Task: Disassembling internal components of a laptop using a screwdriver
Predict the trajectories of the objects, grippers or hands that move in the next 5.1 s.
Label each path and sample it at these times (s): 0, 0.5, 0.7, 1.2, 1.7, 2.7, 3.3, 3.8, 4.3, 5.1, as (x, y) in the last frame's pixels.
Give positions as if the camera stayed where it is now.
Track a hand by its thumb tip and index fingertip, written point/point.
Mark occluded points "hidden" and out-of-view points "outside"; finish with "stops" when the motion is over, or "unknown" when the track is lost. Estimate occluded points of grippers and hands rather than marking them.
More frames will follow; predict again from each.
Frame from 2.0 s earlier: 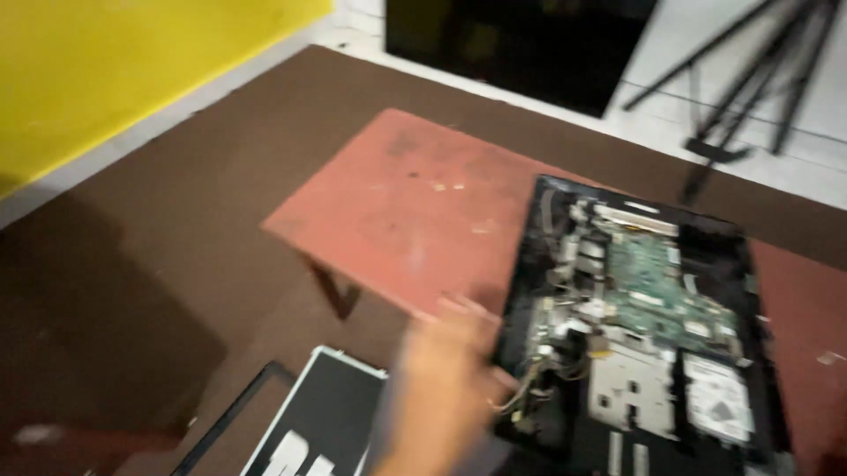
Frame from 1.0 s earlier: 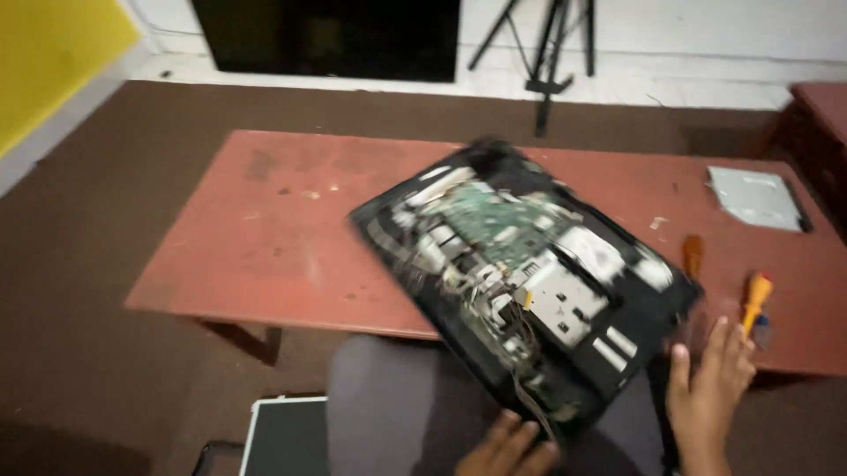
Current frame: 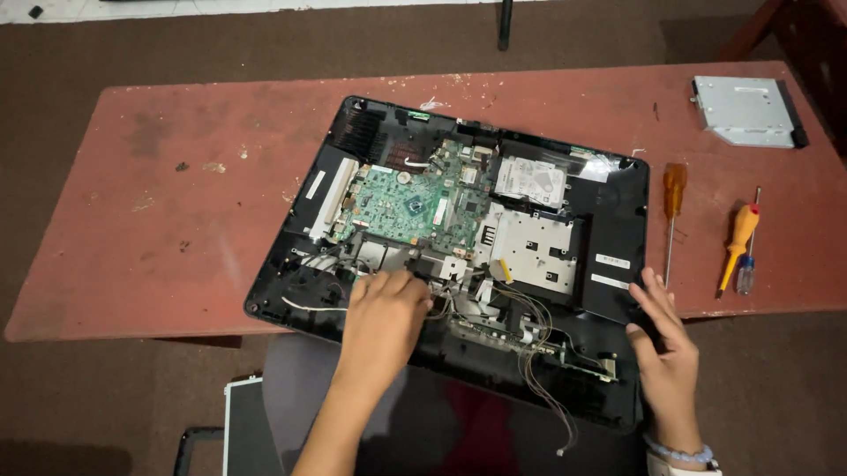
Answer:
open black computer chassis: (457, 258) (458, 258) (459, 258) (455, 259) (452, 260) hidden hidden (469, 220) (454, 218) (457, 220)
silver metal shield plate: outside outside outside outside outside outside (251, 454) (186, 452) outside (419, 147)
grey display cable with gold connector: (443, 288) (441, 280) (435, 262) (446, 248) (415, 254) (309, 379) stops
left hand: (426, 303)/(423, 303) (413, 287)/(414, 296) (410, 274)/(413, 282) (429, 250)/(427, 254) (409, 259)/(404, 260) outside outside unknown

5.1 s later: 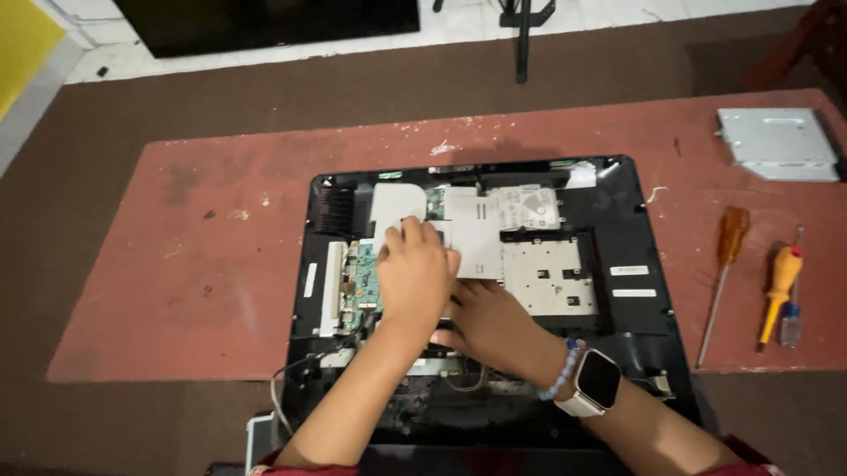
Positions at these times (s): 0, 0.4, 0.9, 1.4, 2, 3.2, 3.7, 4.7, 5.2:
silver metal shield plate: (443, 231) (424, 234) (419, 241) (416, 243) (416, 247) (416, 249) (414, 250) (413, 244) (420, 254)
amber-handled screwdriver: (725, 268) (725, 268) (725, 268) (725, 268) (725, 268) (725, 268) (725, 268) (720, 270) (695, 242)
left hand: (442, 252)/(424, 242) (422, 255)/(403, 245) (420, 261)/(402, 252) (355, 241)/(351, 225) (362, 248)/(361, 232) (381, 268)/(379, 239) (381, 267)/(381, 239) (407, 304)/(430, 271) (408, 310)/(435, 278)
right hand: (432, 335)/(436, 301) (419, 346)/(419, 304) (472, 258)/(462, 237) (437, 272)/(433, 239) (421, 281)/(422, 245) (432, 282)/(419, 244) (432, 282)/(419, 239) (718, 235)/(746, 235) (705, 230)/(707, 214)

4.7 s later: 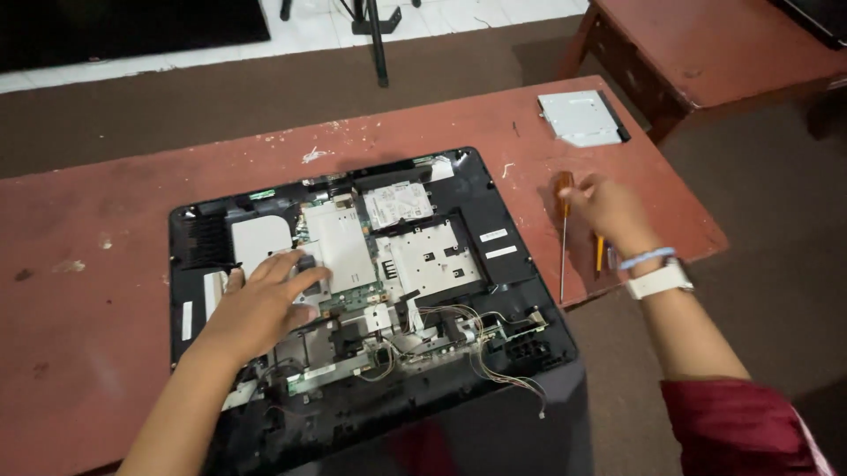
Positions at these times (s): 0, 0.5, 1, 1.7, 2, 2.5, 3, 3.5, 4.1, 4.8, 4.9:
open black computer chassis: (364, 304) (364, 304) (364, 304) (364, 304) (364, 304) (364, 304) (364, 304) (364, 304) (364, 304) (374, 311) (368, 322)
silver metal shield plate: (304, 254) (313, 262) (310, 259) (310, 261) (309, 259) (310, 261) (301, 265) (310, 266) (306, 272) (287, 260) (287, 260)
amber-handled screwdriver: (565, 222) (544, 208) (355, 145) (330, 228) (336, 227) (344, 225) (337, 200) (177, 392) stops
left hand: (311, 314)/(328, 276) (313, 320)/(334, 282) (313, 312)/(331, 277) (316, 317)/(327, 279) (315, 317)/(327, 277) (315, 316)/(328, 278) (254, 258)/(227, 194) (324, 230)/(301, 214) (325, 247)/(300, 223) (290, 215)/(285, 200) (257, 229)/(257, 200)
right hand: (557, 194)/(576, 191) (550, 194)/(549, 182) (370, 142)/(383, 133) (321, 242)/(326, 206) (319, 242)/(325, 196) (318, 243)/(320, 196) (322, 261)/(329, 262) (341, 225)/(359, 225) (248, 158)/(251, 149) (432, 458)/(403, 373) outside/(394, 434)

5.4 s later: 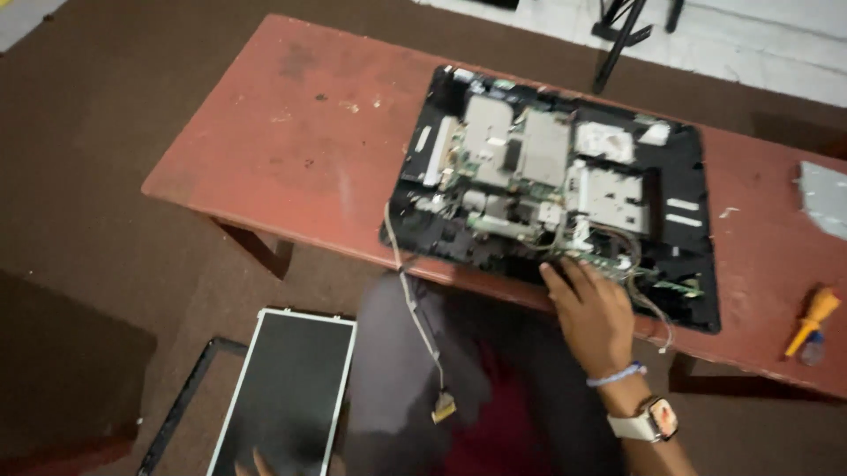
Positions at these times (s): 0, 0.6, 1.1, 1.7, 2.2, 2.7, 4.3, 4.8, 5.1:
open black computer chassis: (556, 198) (497, 186) hidden hidden hidden hidden (590, 211) (586, 234) (598, 242)
amber-handled screwdriver: (368, 224) (368, 224) (368, 224) (368, 224) (368, 224) (390, 226) (669, 242) (677, 304) outside
silver-edged LCD panel: (285, 397) (218, 355) (212, 347) (99, 345) (57, 337) (39, 377) (330, 295) stops
right hand: (555, 289)/(544, 266) (355, 361)/(350, 331) (361, 309)/(358, 282) (324, 260)/(335, 232) (427, 213)/(438, 195) (441, 220)/(449, 207) (606, 296)/(614, 263) (591, 325)/(598, 304) (603, 323)/(608, 291)

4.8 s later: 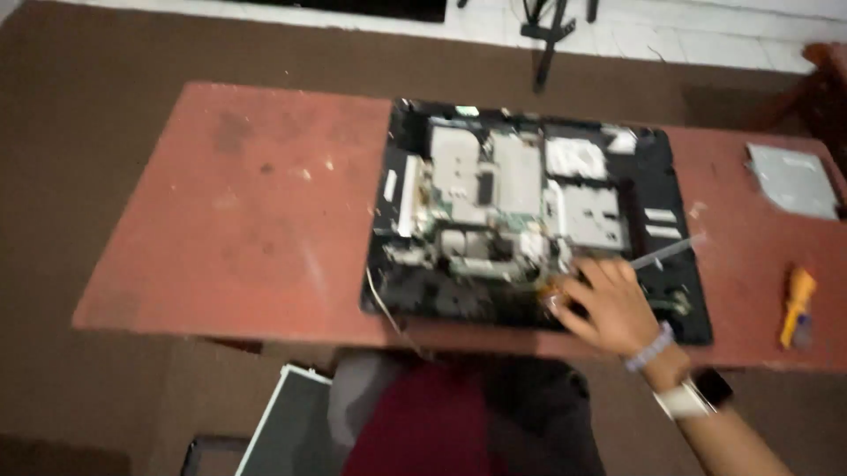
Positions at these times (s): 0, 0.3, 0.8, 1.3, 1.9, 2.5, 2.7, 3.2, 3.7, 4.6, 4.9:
amber-handled screwdriver: (609, 268) (802, 406) (771, 385) outside (555, 49) (560, 59) (562, 56) (561, 59) (583, 36) (563, 47) (573, 44)
right hand: (555, 310)/(557, 287) (565, 305)/(563, 273) (556, 306)/(557, 288) (658, 92)/(652, 80) (534, 121)/(522, 95) (514, 140)/(504, 133) (513, 141)/(506, 135) (502, 150)/(508, 152) (512, 155)/(513, 160) (502, 151)/(505, 145) (512, 147)/(512, 149)

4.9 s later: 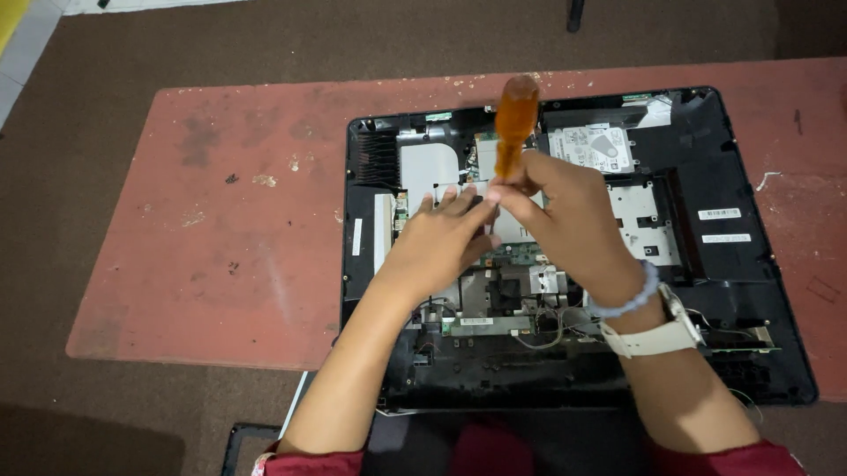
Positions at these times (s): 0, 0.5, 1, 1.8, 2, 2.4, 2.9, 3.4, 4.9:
amber-handled screwdriver: (508, 161) (510, 161) (506, 165) (499, 166) (520, 151) (553, 153) (574, 149) (511, 185) (475, 174)
left hand: (497, 240)/(497, 209) (494, 233)/(495, 213) (487, 237)/(493, 219) (473, 227)/(485, 207) (473, 223)/(483, 204) (477, 219)/(486, 198) (450, 194)/(459, 171) (464, 234)/(473, 231) (459, 203)/(459, 162)
right hand: (493, 190)/(496, 187) (496, 191)/(489, 187) (490, 191)/(481, 193) (474, 188)/(490, 207) (492, 182)/(492, 186) (497, 181)/(520, 199) (520, 168)/(507, 200) (474, 200)/(486, 217) (460, 199)/(473, 208)

